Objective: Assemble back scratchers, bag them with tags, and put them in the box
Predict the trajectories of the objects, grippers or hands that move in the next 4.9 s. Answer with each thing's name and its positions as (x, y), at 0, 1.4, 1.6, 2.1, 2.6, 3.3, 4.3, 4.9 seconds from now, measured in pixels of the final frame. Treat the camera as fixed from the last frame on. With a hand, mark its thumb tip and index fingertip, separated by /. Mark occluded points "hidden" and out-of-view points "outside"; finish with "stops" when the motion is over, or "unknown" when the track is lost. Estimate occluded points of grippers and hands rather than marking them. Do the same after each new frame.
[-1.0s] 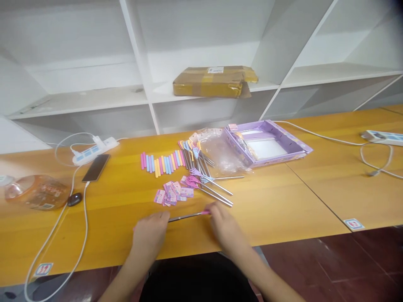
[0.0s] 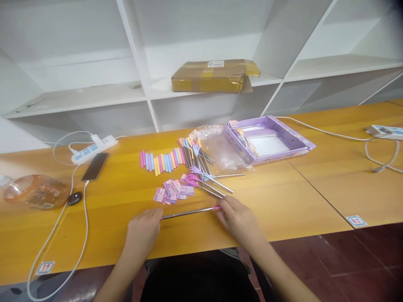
pink telescopic back scratcher: (190, 213) (206, 209) (200, 209) (185, 222) (188, 214) (214, 211) (202, 206) (183, 203)
left hand: (152, 216)/(155, 221) (121, 217)/(120, 225) (146, 217)/(148, 224) (164, 222)/(167, 227) (158, 216)/(161, 221) (111, 214)/(112, 222) (131, 219)/(131, 225) (156, 210)/(159, 213)
right hand: (224, 206)/(220, 210) (285, 200)/(280, 197) (253, 201)/(247, 199) (212, 223)/(201, 221) (216, 213)/(211, 214) (312, 208)/(306, 204) (271, 198)/(266, 189) (210, 202)/(200, 191)

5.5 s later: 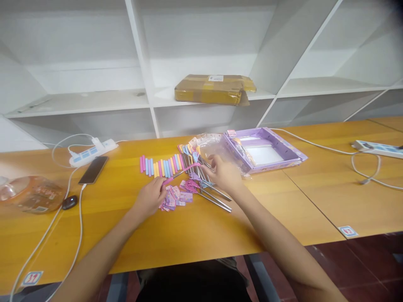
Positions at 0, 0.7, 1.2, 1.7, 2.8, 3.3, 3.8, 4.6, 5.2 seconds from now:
pink telescopic back scratcher: (179, 174) (174, 187) (171, 179) (174, 179) (190, 190) (188, 200) stops
clear plastic sleeve bag: hidden hidden (224, 155) (226, 139) (172, 218) (152, 193) (149, 190) (139, 197) (134, 192)
left hand: (163, 188)/(167, 186) (165, 194)/(169, 191) (163, 191)/(170, 189) (166, 194)/(173, 196) (182, 216)/(184, 219) (161, 188)/(161, 194) (159, 186)/(157, 194) (156, 185)/(159, 189) (166, 191)/(167, 191)
right hand: (204, 164)/(209, 161) (227, 163)/(233, 156) (231, 162)/(231, 160) (234, 156)/(230, 152) (188, 189)/(188, 196) (189, 203)/(186, 207) (188, 201)/(180, 200) stops

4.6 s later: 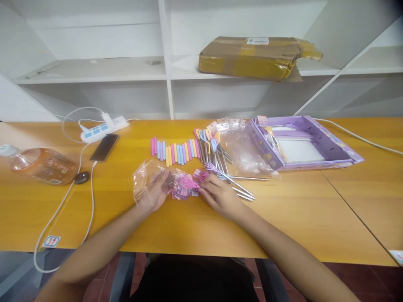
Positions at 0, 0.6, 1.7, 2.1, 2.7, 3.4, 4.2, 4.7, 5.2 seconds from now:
pink telescopic back scratcher: (201, 189) (200, 189) (194, 188) (194, 188) (192, 187) (179, 180) (174, 176) (167, 171) (173, 174)
clear plastic sleeve bag: (149, 181) (144, 175) (139, 158) (140, 157) (138, 159) (140, 162) (170, 171) (164, 168) (169, 168)
left hand: (168, 171)/(171, 174) (180, 179)/(180, 178) (181, 182)/(180, 181) (181, 183)/(182, 182) (183, 184)/(181, 185) (172, 172)/(171, 176) (196, 205)/(195, 205) (187, 191)/(186, 190) (189, 191)/(186, 188)
right hand: (202, 189)/(197, 189) (201, 191)/(196, 189) (199, 191)/(200, 194) (200, 191)/(199, 194) (199, 192)/(199, 193) (199, 190)/(197, 190) (188, 212)/(200, 206) (197, 206)/(193, 205) (197, 208)/(194, 208)

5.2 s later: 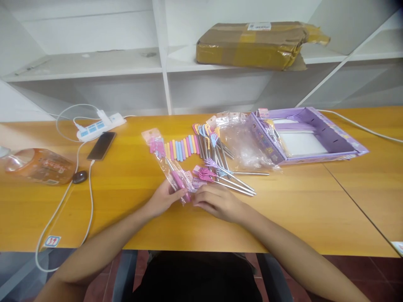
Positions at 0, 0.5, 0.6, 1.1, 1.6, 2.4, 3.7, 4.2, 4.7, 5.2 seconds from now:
pink telescopic back scratcher: (171, 171) (174, 173) (174, 173) (173, 172) (173, 172) (178, 168) (180, 173) (181, 173) (200, 225) (191, 236)
clear plastic sleeve bag: (167, 165) (169, 167) (169, 167) (168, 167) (170, 167) (176, 164) (177, 167) (178, 167) (201, 232) (192, 233)
left hand: (188, 189)/(185, 185) (194, 207)/(191, 192) (194, 208)/(190, 191) (196, 209)/(188, 191) (191, 201)/(188, 187) (195, 205)/(194, 187) (192, 201)/(191, 204) (194, 203)/(194, 206) (186, 186)/(181, 188) (186, 186)/(186, 183)
right hand: (197, 205)/(194, 206) (195, 199)/(191, 193) (194, 197)/(190, 190) (193, 197)/(188, 184) (195, 201)/(196, 199) (192, 200)/(196, 201) (195, 198)/(193, 215) (199, 193)/(202, 202) (191, 211)/(199, 217) (195, 192)/(196, 199)

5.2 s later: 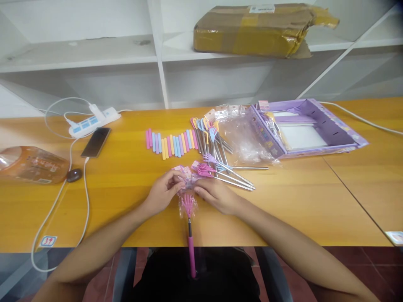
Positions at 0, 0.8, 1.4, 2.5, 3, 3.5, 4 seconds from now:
small pink paper tag: hidden hidden hidden (188, 184) (193, 176) stops
left hand: (184, 183)/(184, 180) (179, 175)/(177, 180) (180, 175)/(178, 179) (176, 177)/(184, 181) (186, 187)/(187, 178) (187, 188)/(188, 177) (188, 190)/(188, 176)
right hand: (194, 189)/(195, 195) (194, 190)/(194, 170) (195, 187)/(198, 184) (195, 187)/(193, 186) (199, 175)/(200, 175) (202, 174)/(202, 175) (200, 176)/(196, 174)

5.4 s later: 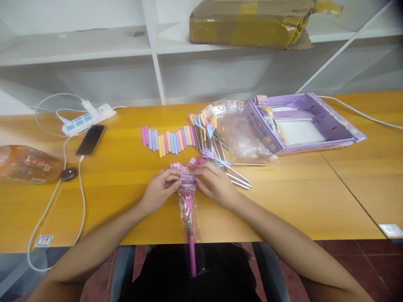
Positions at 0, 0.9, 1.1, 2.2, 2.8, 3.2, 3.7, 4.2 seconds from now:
right hand: (196, 179)/(189, 175) (197, 184)/(189, 180) (197, 185)/(188, 181) (197, 182)/(184, 176) (198, 182)/(187, 181) (198, 187)/(188, 190) (196, 187)/(189, 188) (188, 186)/(194, 192)

